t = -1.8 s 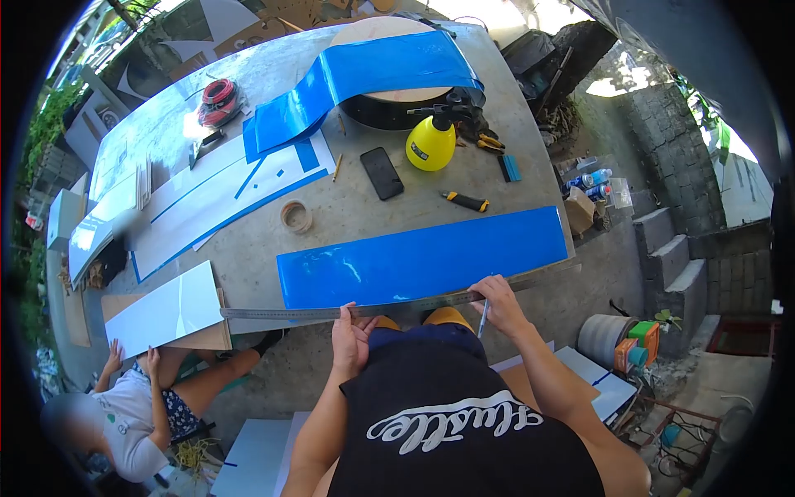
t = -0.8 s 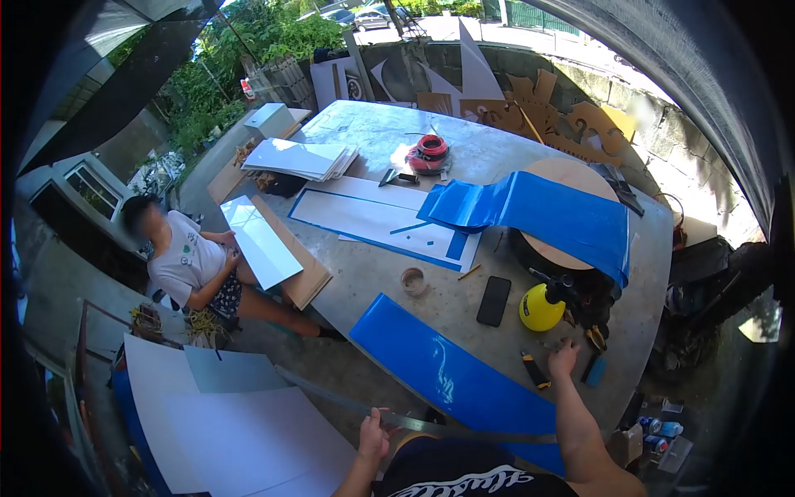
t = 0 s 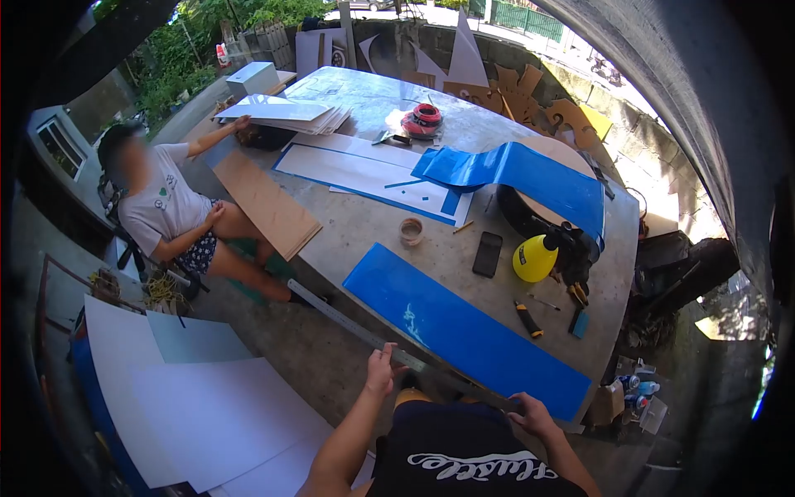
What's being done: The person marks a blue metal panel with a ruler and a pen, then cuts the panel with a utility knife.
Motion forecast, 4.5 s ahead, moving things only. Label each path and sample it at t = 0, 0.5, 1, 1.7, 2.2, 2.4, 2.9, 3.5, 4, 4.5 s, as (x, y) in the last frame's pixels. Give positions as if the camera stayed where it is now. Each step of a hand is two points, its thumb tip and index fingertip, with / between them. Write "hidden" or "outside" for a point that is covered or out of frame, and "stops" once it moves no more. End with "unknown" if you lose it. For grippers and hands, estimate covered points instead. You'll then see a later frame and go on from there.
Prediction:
long steel ruler: (429, 372) (467, 375) (478, 380) (467, 378) (486, 358) (494, 352) (494, 337) (492, 336) (488, 336) (493, 332)
left hand: (387, 343)/(395, 344) (442, 362)/(441, 362) (459, 368)/(457, 369) (448, 366)/(447, 367) (455, 339)/(454, 339) (456, 330)/(455, 331) (456, 318)/(453, 322) (456, 316)/(454, 320) stops
right hand: (508, 415)/(511, 398) (544, 413)/(546, 400) (552, 415)/(554, 403) (544, 413)/(549, 402) (550, 395)/(556, 383) (553, 389)/(558, 378) (554, 373)/(559, 362) stops

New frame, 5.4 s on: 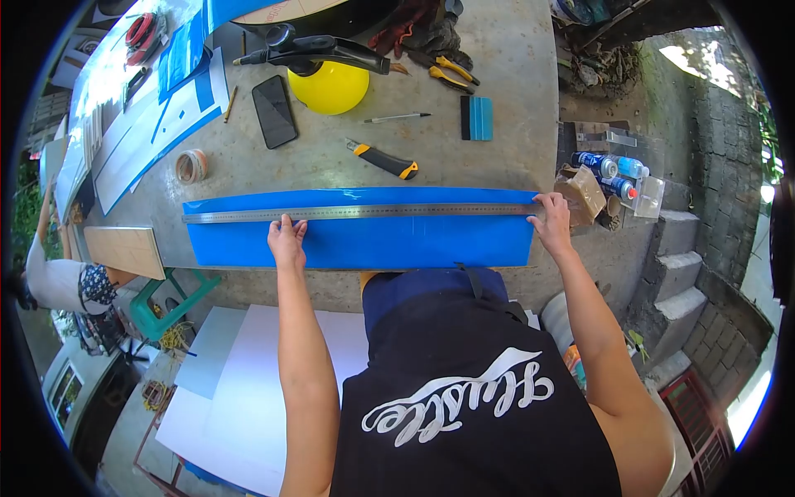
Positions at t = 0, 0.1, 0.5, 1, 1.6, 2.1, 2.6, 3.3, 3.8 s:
long steel ruler: (363, 211) (362, 213) (356, 211) (346, 209) (358, 209) (362, 207) (339, 209) (310, 210) (352, 208)
black and yellow utility knife: (384, 160) (384, 160) (384, 160) (384, 160) (384, 160) (384, 160) (384, 160) (481, 170) (538, 205)
left hand: (284, 213)/(286, 215) (284, 214)/(286, 217) (288, 213)/(292, 219) (290, 211)/(294, 219) (314, 222)/(278, 222) unknown
right hand: (531, 220)/(536, 199) (532, 219)/(536, 201) (532, 217)/(536, 202) (534, 216)/(536, 200) (532, 216)/(537, 201) (532, 215)/(538, 202) (495, 195)/(501, 181) (467, 182)/(472, 166) (527, 215)/(537, 196)

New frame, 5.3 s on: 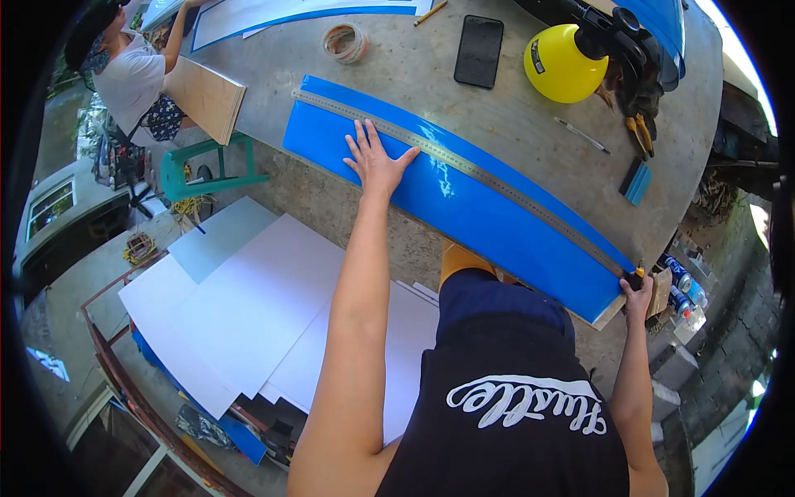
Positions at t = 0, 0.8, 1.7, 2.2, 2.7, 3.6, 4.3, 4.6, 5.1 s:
long steel ruler: (465, 165) (467, 168) (467, 168) (471, 172) (496, 185) (484, 178) (457, 163) (452, 159) (409, 139)
black and yellow utility knife: (635, 280) (634, 279) (634, 280) (634, 280) (633, 280) (634, 280) (635, 279) (637, 280) (600, 199)
right hand: (622, 282)/(633, 274) (622, 282)/(634, 274) (622, 282)/(633, 275) (622, 282)/(633, 274) (621, 282)/(634, 274) (623, 281)/(635, 274) (623, 282)/(635, 273) (623, 283)/(636, 273) (586, 204)/(595, 187)

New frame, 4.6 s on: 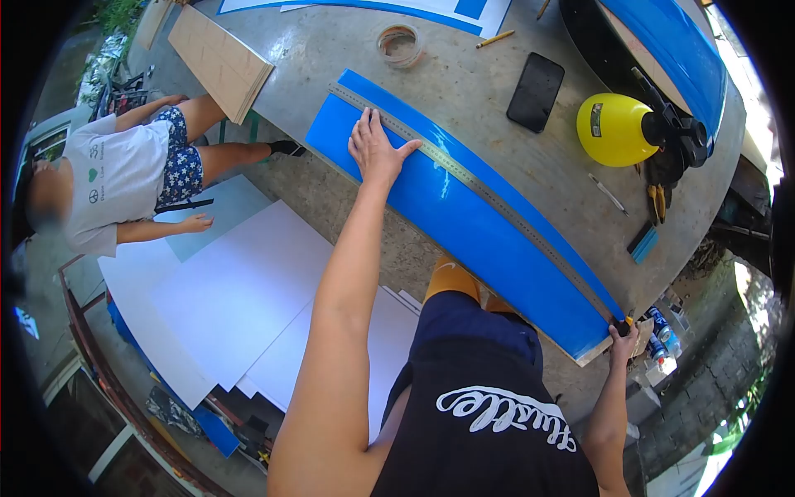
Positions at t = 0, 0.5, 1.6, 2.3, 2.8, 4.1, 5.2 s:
long steel ruler: (482, 190) (450, 166) (381, 119) (389, 125) (394, 130) (479, 205) (270, 158)
black and yellow utility knife: (624, 327) (612, 257) (360, 98) (361, 99) (398, 108) (539, 254) (318, 273)
left hand: (419, 144)/(372, 111) (413, 139)/(368, 110) (387, 127)/(347, 100) unknown
right hand: (611, 328)/(624, 320) (600, 260)/(611, 246) (373, 111)/(357, 87) (374, 111)/(358, 88) (401, 122)/(397, 100) (538, 272)/(547, 261) (305, 273)/(317, 266)

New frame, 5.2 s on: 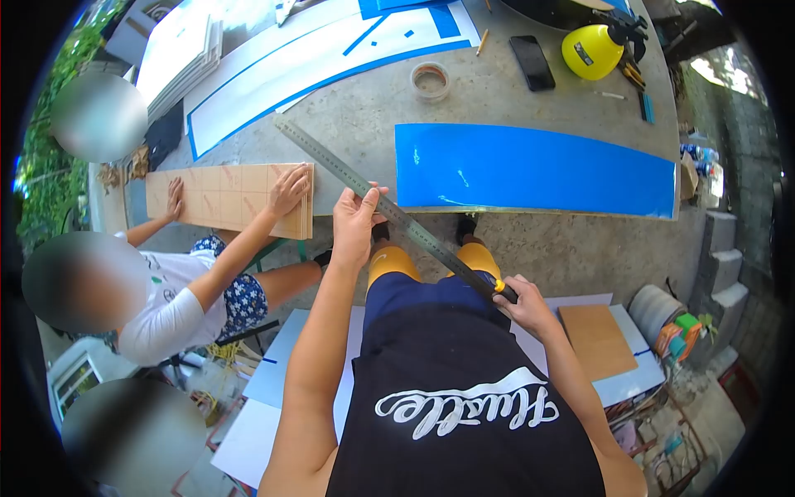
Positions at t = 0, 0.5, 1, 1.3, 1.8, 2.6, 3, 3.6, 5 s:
long steel ruler: (407, 225) (404, 207) (412, 200) (423, 187) (412, 188) stops
black and yellow utility knife: (506, 292) (421, 310) (428, 299) (435, 293) (426, 295) stops
left hand: (374, 189)/(376, 184) (403, 185)/(392, 150) (409, 166)/(404, 127) (419, 161)/(415, 120) (412, 177)/(404, 130) (411, 179)/(412, 138) stops
right hand: (495, 301)/(499, 288) (410, 306)/(418, 305) (415, 291)/(421, 295) (421, 285)/(426, 289) (414, 288)/(419, 288) (413, 289)/(419, 285) (414, 287)/(419, 285) stops

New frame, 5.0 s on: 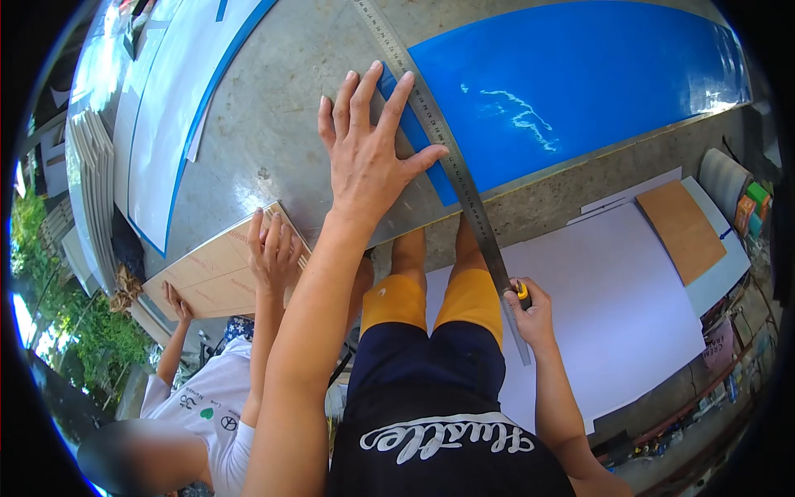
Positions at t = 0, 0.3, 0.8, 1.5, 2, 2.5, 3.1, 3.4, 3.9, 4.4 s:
black and yellow utility knife: (523, 296) (523, 295) (523, 294) (523, 293) (524, 294) (524, 294) (546, 243) (444, 96) (422, 89) (424, 93)
right hand: (505, 291)/(511, 284) (505, 292)/(511, 284) (506, 291)/(512, 283) (506, 291)/(512, 282) (506, 291)/(513, 283) (507, 291)/(513, 285) (525, 255)/(541, 220) (452, 132)/(456, 68) (431, 121)/(424, 60) (433, 125)/(425, 63)

